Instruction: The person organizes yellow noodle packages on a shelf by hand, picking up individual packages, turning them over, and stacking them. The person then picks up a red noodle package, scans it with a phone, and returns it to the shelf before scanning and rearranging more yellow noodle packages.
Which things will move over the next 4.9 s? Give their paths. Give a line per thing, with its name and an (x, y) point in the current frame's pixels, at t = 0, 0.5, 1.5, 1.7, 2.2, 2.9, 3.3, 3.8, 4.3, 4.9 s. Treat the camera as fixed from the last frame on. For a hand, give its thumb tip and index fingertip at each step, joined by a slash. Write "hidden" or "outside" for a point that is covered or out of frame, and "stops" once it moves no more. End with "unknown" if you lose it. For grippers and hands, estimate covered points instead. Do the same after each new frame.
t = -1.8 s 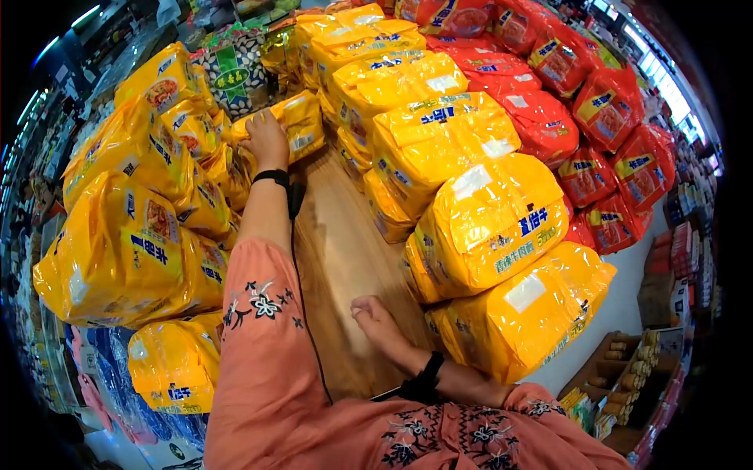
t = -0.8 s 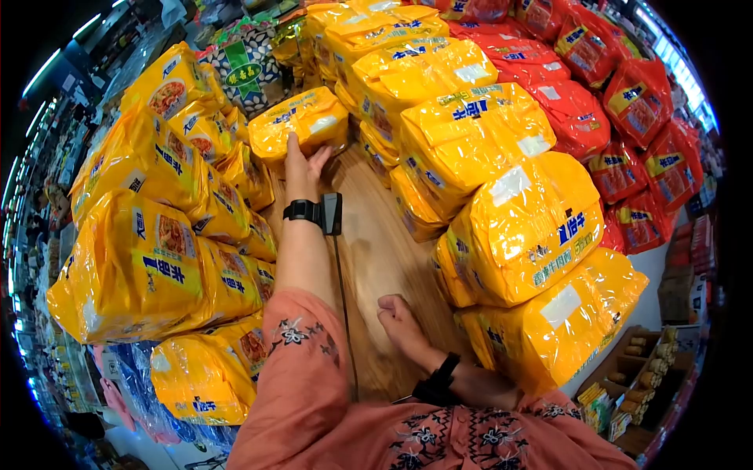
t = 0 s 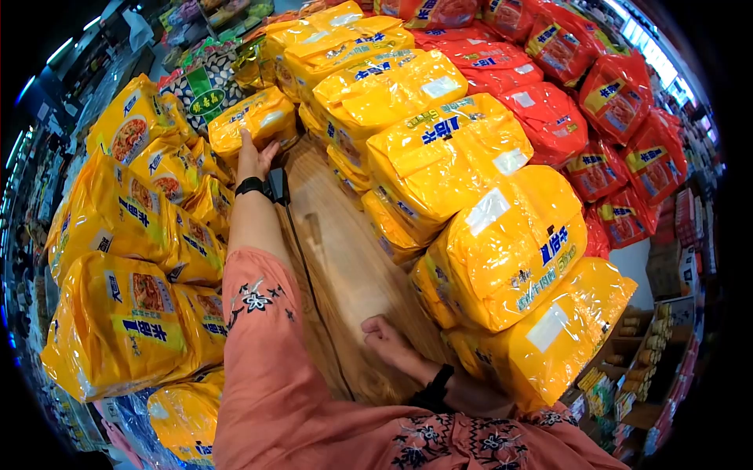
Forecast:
yellow noodle multipack: (186, 418) (186, 418) (186, 418) (186, 418) (214, 422) (214, 421) (216, 433) (223, 435) (225, 438) (270, 464)
left hand: (243, 126)/(253, 133) (278, 155)/(292, 159) outside (172, 465)/(167, 453) (177, 465)/(182, 447) outside/(184, 442) outside/(189, 455) outside/(190, 457) outside/(199, 453) outside
right hand: (364, 336)/(365, 328) (360, 337)/(362, 327) (372, 427)/(359, 415) (353, 443)/(337, 428) (293, 432)/(282, 399) (285, 419)/(283, 397) (284, 424)/(278, 410) (281, 419)/(267, 402) (282, 430)/(268, 413) (347, 442)/(321, 435)

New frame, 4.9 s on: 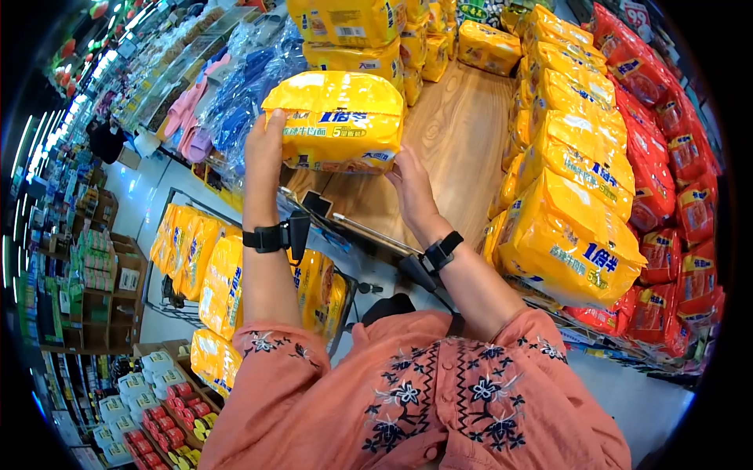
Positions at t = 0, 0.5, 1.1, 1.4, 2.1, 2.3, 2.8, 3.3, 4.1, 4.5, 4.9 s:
yellow noodle multipack: (334, 121) (283, 159) (153, 198) (152, 217) (152, 226) (152, 223) (153, 225) (139, 222) stops
yellow noodle multipack: (342, 152) (342, 152) (342, 152) (342, 152) (342, 152) (342, 152) (342, 152) (339, 136) (340, 161) (288, 162) (167, 212)
left hand: (278, 110)/(285, 113) (204, 154)/(210, 160) (114, 221)/(118, 225) (120, 248)/(129, 242) (125, 246)/(128, 249) (122, 244)/(119, 250) (125, 234)/(123, 239) (107, 202)/(113, 193) (270, 172)/(284, 176) (219, 194)/(232, 184) (133, 260)/(133, 257)
right hand: (400, 148)/(387, 140) (357, 193)/(339, 181) (297, 189)/(295, 184) (309, 186)/(308, 183) (335, 176)/(332, 173) (343, 169)/(339, 167) (369, 147)/(370, 155) (371, 134)/(378, 144) (379, 158)/(376, 163) (333, 145)/(333, 156) (181, 171)/(185, 178)

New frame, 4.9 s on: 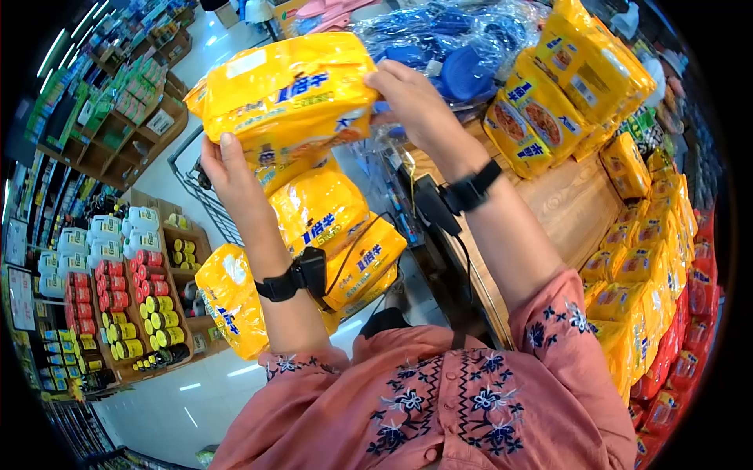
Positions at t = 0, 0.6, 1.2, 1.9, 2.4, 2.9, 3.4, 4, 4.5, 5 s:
yellow noodle multipack: (288, 98) (246, 119) (254, 124) stops
yellow noodle multipack: (588, 61) (588, 61) (588, 61) (588, 61) (588, 61) (596, 65) (603, 74) (626, 113) (586, 201) (574, 209)
yellow noodle multipack: (544, 113) (544, 113) (544, 113) (544, 113) (544, 113) (546, 110) (550, 111) (562, 143) (524, 234) (516, 247)
left hand: (223, 135)/(215, 126) (230, 155)/(218, 158) (291, 136)/(304, 123) (564, 44)/(542, 42) (534, 22)/(523, 34) (546, 24)/(542, 43) (554, 35)/(556, 45) (583, 66)/(578, 69) (537, 176)/(534, 164) (524, 185)/(521, 168)
right hand: (369, 74)/(361, 84) (278, 71)/(279, 81) (379, 154)/(373, 166) (546, 275)/(517, 276) (587, 188)/(579, 183) (624, 125)/(614, 124) (625, 132)/(616, 128) (637, 179)/(632, 164) (590, 264)/(589, 249) (577, 270)/(581, 258)

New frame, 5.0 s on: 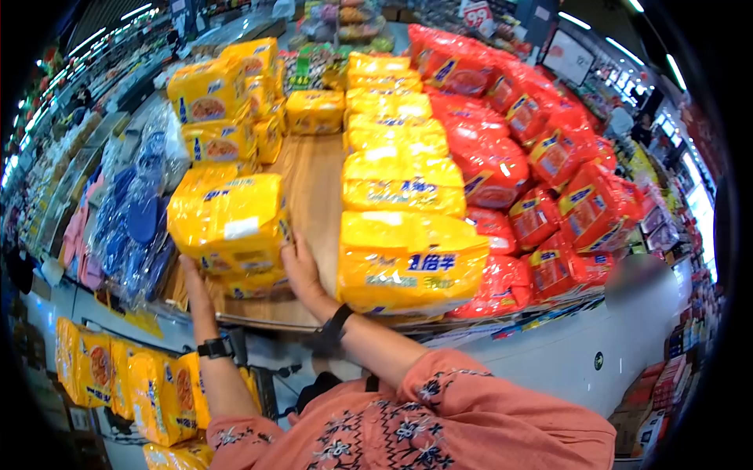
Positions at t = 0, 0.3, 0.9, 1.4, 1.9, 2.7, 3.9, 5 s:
yellow noodle multipack: (228, 222) (230, 224) (202, 248) (106, 359) (89, 380) (104, 382) stops
yellow noodle multipack: (249, 281) (247, 280) (245, 276) (245, 276) (245, 276) (245, 276) (250, 250) (245, 261)
left hand: (182, 258)/(192, 243) (180, 253)/(192, 236) (161, 309)/(163, 281) (105, 422)/(101, 395) (91, 422)/(92, 410) (107, 422)/(116, 435) (216, 240)/(221, 239) (238, 275)/(235, 272)
right hand: (284, 242)/(289, 228) (285, 239)/(292, 224) (269, 252)/(259, 235) (139, 325)/(129, 316) (98, 351)/(98, 346) (169, 318)/(168, 311) (275, 272)/(276, 253) (272, 298)/(272, 277)

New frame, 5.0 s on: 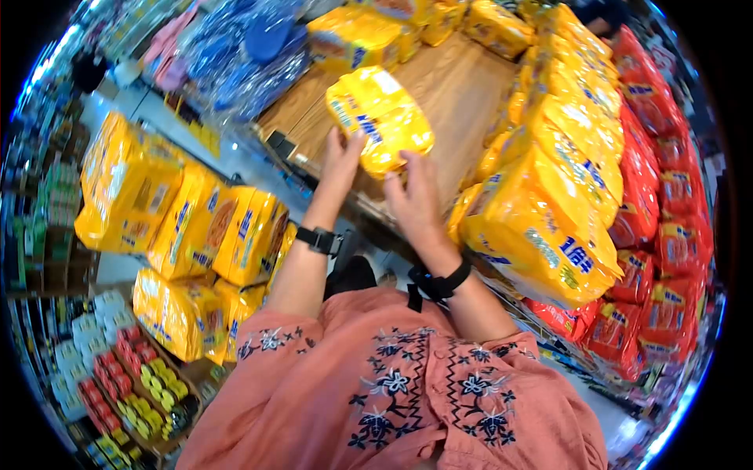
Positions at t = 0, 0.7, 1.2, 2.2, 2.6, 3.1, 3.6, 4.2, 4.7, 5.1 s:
yellow noodle multipack: (379, 121) (414, 112) (416, 105) (419, 97) (421, 95) (419, 104) (417, 110) (413, 119) stops
left hand: (360, 131)/(355, 127) (395, 90)/(402, 81) (405, 64)/(407, 67) (381, 71)/(385, 81) (378, 67)/(383, 78) (389, 58)/(388, 57) (415, 64)/(407, 63) (386, 82)/(375, 86) (387, 82)/(378, 84) (399, 95)/(418, 63)
right hand: (391, 177)/(404, 156) (412, 130)/(420, 121) (452, 99)/(468, 91) (474, 92)/(477, 94) (473, 94)/(465, 92) (460, 98)/(468, 104) (455, 114)/(461, 115) (455, 102)/(461, 104) stops

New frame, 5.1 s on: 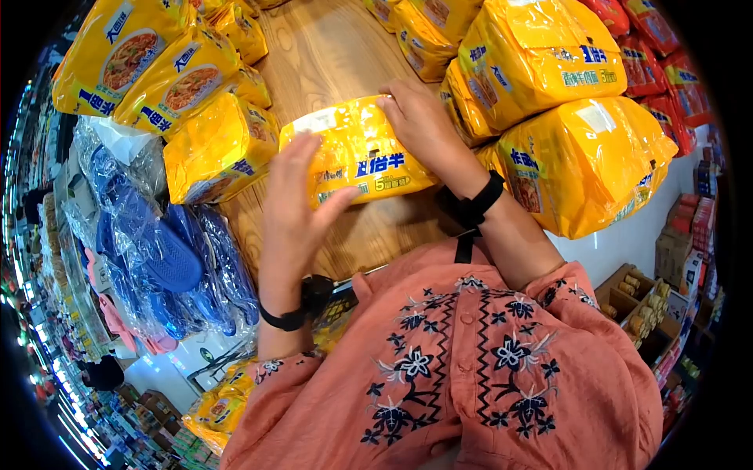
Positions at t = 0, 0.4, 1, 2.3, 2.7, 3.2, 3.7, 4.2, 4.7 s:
yellow noodle multipack: (359, 150) (371, 146) (360, 136) (315, 34) (296, 5) outside outside outside outside
left hand: (349, 191)/(317, 136) (347, 177)/(334, 132) (328, 184)/(276, 135) (303, 83)/(263, 66) (304, 103)/(274, 86) (303, 74)/(276, 67) (298, 10)/(272, 15) (292, 13)/(265, 14) (97, 129)/(89, 132)
right hand: (383, 100)/(388, 93) (387, 79)/(392, 79) (386, 91)/(396, 85) (330, 54)/(321, 71) (306, 8)/(302, 24) (313, 0)/(307, 7) outside outside outside

